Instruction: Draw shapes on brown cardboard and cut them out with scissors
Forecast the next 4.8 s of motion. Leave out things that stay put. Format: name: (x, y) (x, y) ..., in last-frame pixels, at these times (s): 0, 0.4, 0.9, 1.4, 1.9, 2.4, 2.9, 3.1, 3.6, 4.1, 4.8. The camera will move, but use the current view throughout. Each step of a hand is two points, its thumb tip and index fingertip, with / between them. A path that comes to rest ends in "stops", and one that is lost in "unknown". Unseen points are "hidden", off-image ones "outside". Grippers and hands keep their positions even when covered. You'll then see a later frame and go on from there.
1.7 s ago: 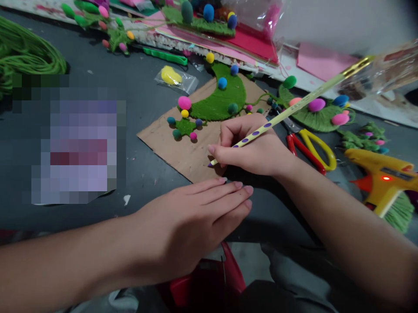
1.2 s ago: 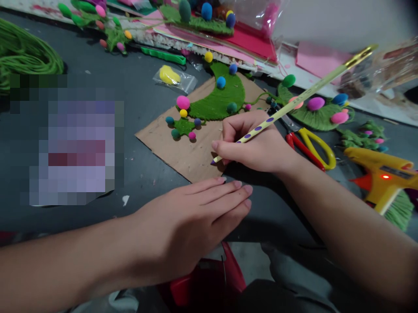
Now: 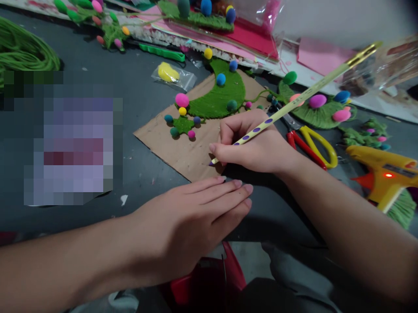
right hand: (216, 153)/(233, 155) (210, 154)/(231, 155) (214, 149)/(233, 150) (206, 151)/(231, 153) (214, 149)/(233, 150) (212, 151)/(233, 153) (213, 147)/(233, 149) (212, 151)/(232, 152) (214, 152)/(232, 153) (212, 152)/(232, 154) (211, 154)/(232, 155)

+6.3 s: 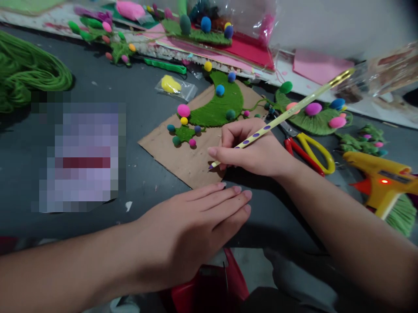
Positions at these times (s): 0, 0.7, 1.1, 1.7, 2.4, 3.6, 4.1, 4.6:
brown cardboard sheet: (201, 139) (226, 142) (234, 154) (230, 160) (247, 166) (229, 166) (268, 192) hidden
left hand: (218, 236)/(248, 212) (208, 163)/(212, 142) (202, 160)/(196, 138) (196, 143)/(194, 123) (213, 176)/(215, 170) (212, 165)/(213, 141) (217, 131)/(211, 123) (231, 130)/(223, 116)
right hand: (211, 155)/(230, 158) (284, 128)/(265, 150) (267, 170)/(264, 150) (252, 194)/(254, 153) (272, 193)/(267, 158) (227, 270)/(226, 192) unknown

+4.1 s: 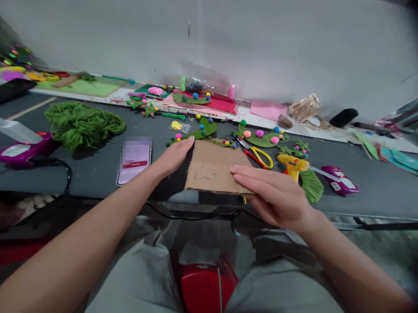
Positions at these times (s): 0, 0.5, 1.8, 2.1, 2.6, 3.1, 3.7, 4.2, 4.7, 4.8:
brown cardboard sheet: (217, 165) (337, 59) (206, 99) (200, 99) (197, 100) (205, 103) (216, 102) (219, 102) (225, 105) (225, 106)
red and yellow scissors: (251, 150) (251, 150) hidden (250, 154) (240, 157) (222, 163) (218, 162) (214, 160) (216, 158) (216, 157)
left hand: (200, 146)/(198, 143) (203, 144)/(203, 140) (161, 114)/(166, 116) (158, 116)/(163, 118) (155, 114)/(161, 116) (165, 114)/(170, 115) (174, 110)/(176, 111) (177, 109)/(176, 112) (182, 111)/(182, 113) (182, 110)/(183, 113)
right hand: (247, 197)/(229, 178) (398, 110)/(367, 81) unknown

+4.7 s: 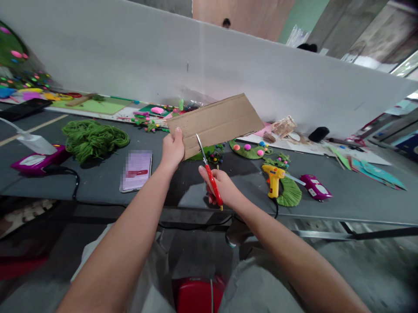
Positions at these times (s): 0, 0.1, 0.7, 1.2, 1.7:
brown cardboard sheet: (215, 124) (215, 125) (219, 123) (221, 125) (223, 127)
left hand: (180, 128)/(180, 130) (180, 128)/(181, 130) (182, 127)/(185, 131) (187, 130)/(188, 133) (191, 133)/(190, 135)

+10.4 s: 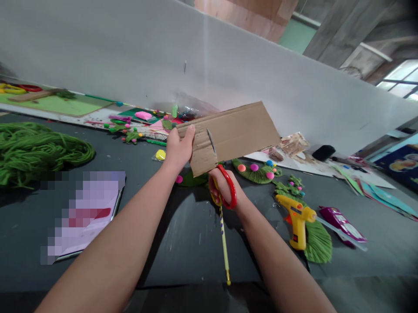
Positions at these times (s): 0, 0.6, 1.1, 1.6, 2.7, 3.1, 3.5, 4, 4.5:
brown cardboard sheet: (231, 136) (230, 137) (226, 133) hidden (238, 129) (238, 120) (239, 106) (195, 125) (194, 118)
red and yellow scissors: (218, 165) (219, 165) (215, 165) (219, 165) (219, 166) (214, 170) (244, 153) (256, 147) (262, 151)
right hand: (208, 172)/(213, 186) (208, 172)/(212, 186) (205, 172)/(210, 186) (207, 176)/(215, 187) (207, 174)/(216, 185) (203, 175)/(214, 187) (225, 154)/(229, 161) (240, 152)/(242, 155) (239, 151)/(247, 155)

